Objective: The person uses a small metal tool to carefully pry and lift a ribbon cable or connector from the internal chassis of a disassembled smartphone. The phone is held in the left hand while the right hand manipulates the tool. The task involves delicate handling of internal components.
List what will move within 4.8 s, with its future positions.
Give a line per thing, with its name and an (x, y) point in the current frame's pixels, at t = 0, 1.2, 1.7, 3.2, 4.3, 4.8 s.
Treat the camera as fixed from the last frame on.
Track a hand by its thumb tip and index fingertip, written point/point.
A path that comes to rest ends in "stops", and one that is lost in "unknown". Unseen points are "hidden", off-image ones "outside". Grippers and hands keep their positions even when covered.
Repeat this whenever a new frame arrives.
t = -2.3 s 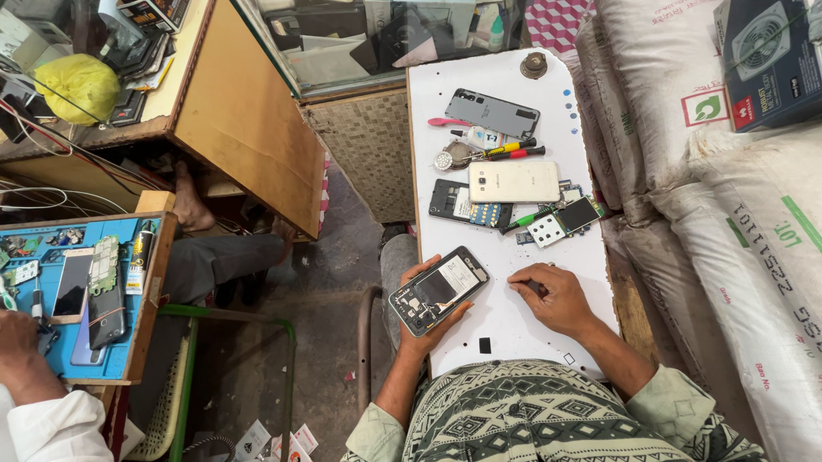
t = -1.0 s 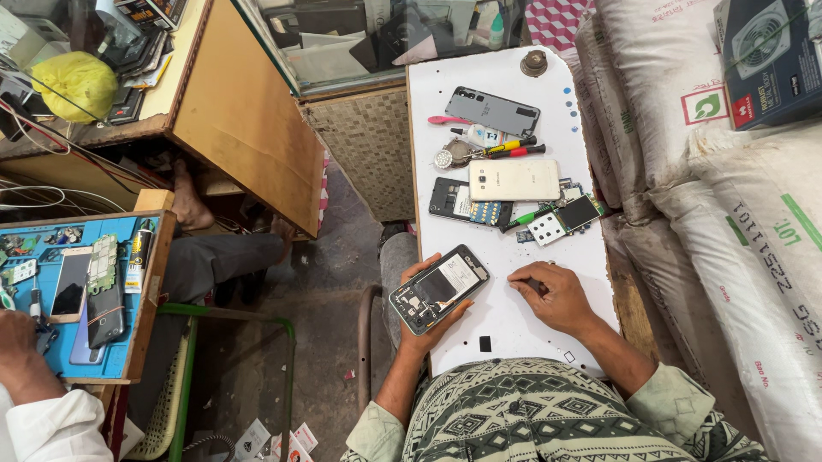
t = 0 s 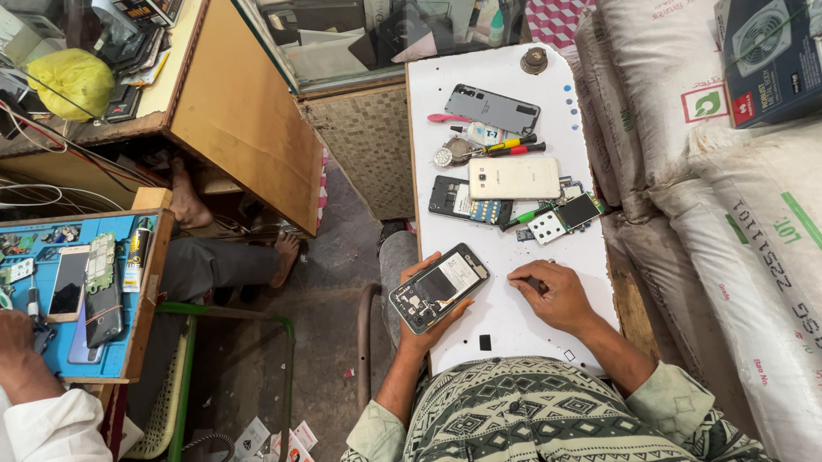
disassembled black smartphone with exposed chassis: (439, 289) (424, 293) stops
small thin metal pry tool: (525, 278) (469, 245) (464, 246) (486, 278) hidden hidden
right hand: (512, 284)/(510, 278) (465, 248)/(465, 244) (460, 251)/(456, 243) (486, 277)/(485, 275) (458, 249)/(456, 245) (463, 263)/(464, 257)

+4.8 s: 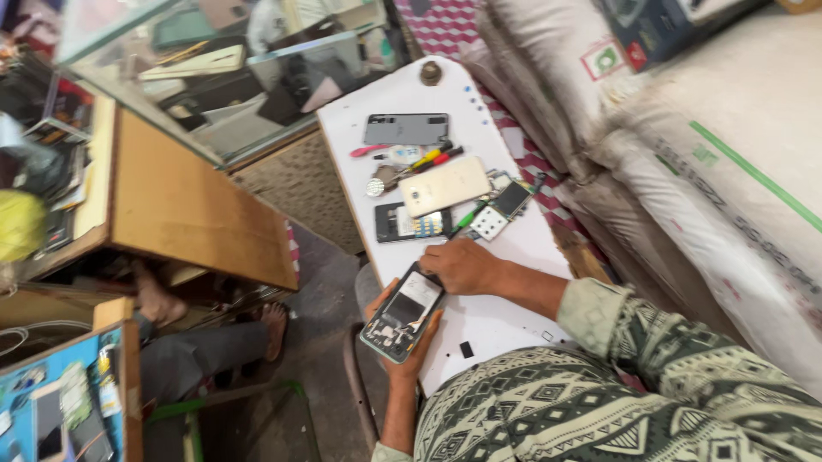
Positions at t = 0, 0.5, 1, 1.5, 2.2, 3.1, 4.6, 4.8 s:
small thin metal pry tool: hidden (458, 281) (461, 261) (462, 259) (441, 259) hidden hidden hidden
right hand: (433, 275)/(432, 269) (470, 277)/(461, 279) (458, 265)/(452, 259) (457, 263)/(452, 257) (437, 261)/(432, 258) (426, 272)/(420, 269) (431, 270)/(426, 274) (431, 274)/(424, 276)

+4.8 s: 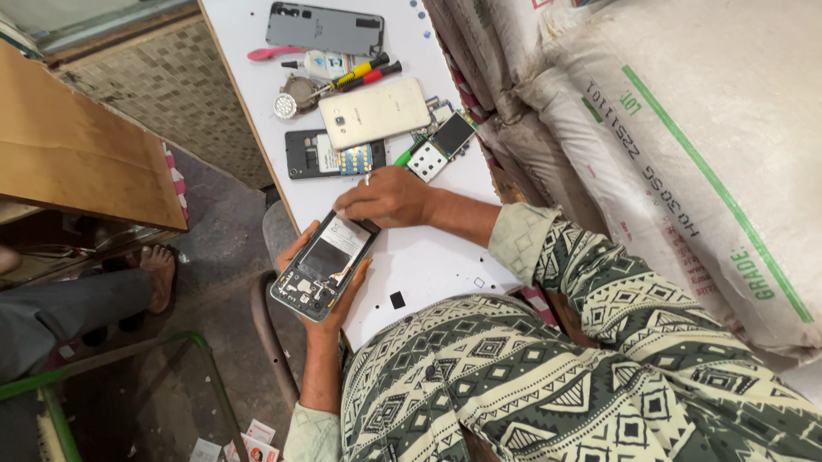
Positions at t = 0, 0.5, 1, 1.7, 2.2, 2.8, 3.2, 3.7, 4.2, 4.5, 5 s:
disassembled black smartphone with exposed chassis: (325, 264) (331, 262) (348, 245) (357, 243) (336, 260) (325, 265) (322, 269) (322, 270) (328, 269) (337, 274) (333, 274)
small thin metal pry tool: hidden hidden hidden (377, 206) (385, 221) (378, 204) (360, 197) (353, 206) (379, 227) (383, 230) (381, 235)
left hand: (371, 262)/(309, 236) (376, 255)/(318, 228) (384, 247)/(326, 222) (395, 247)/(341, 217) (380, 256)/(322, 230) (367, 269)/(312, 240) (366, 270)/(330, 240) (365, 272)/(318, 244) (376, 271)/(311, 244) (379, 272)/(320, 249) (377, 271)/(314, 250)
right hand: (355, 215)/(348, 218) (367, 209)/(353, 211) (383, 189)/(368, 193) (387, 195)/(380, 200) (392, 221)/(389, 221) (377, 209)/(369, 208) (356, 203)/(349, 198) (354, 211)/(348, 206) (383, 231)/(381, 230) (388, 233)/(387, 232) (384, 241)/(383, 237)

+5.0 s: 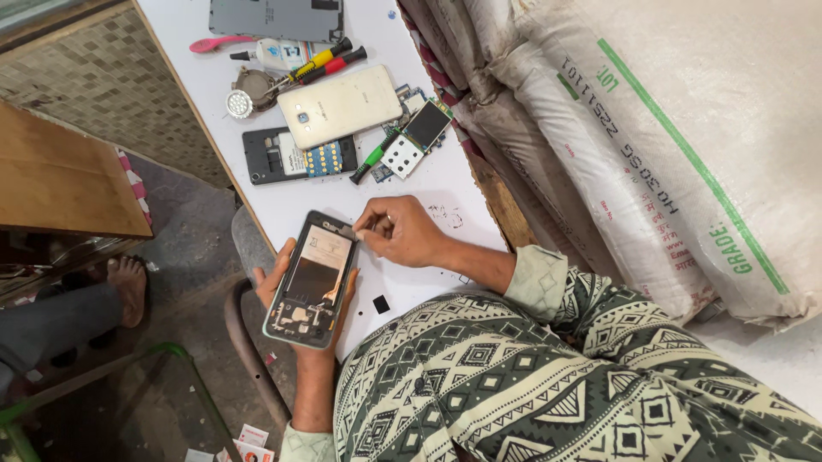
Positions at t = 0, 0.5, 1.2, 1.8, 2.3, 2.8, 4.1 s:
disassembled black smartphone with exposed chassis: (311, 280) (280, 276) (302, 241) (315, 231) (317, 231) stops
small thin metal pry tool: (360, 232) (366, 216) (392, 188) (406, 190) (407, 195) (515, 152) (442, 201)
left hand: (357, 272)/(289, 256) (333, 266)/(248, 260) (343, 240)/(268, 228) (352, 239)/(288, 220) (355, 238)/(288, 217) (356, 232)/(286, 215) (361, 236)/(290, 217)
right hand: (363, 238)/(362, 235) (370, 219)/(365, 213) (385, 191)/(381, 188) (397, 194)/(398, 191) (399, 201)/(398, 200) (496, 152)/(499, 149) (426, 204)/(425, 200)

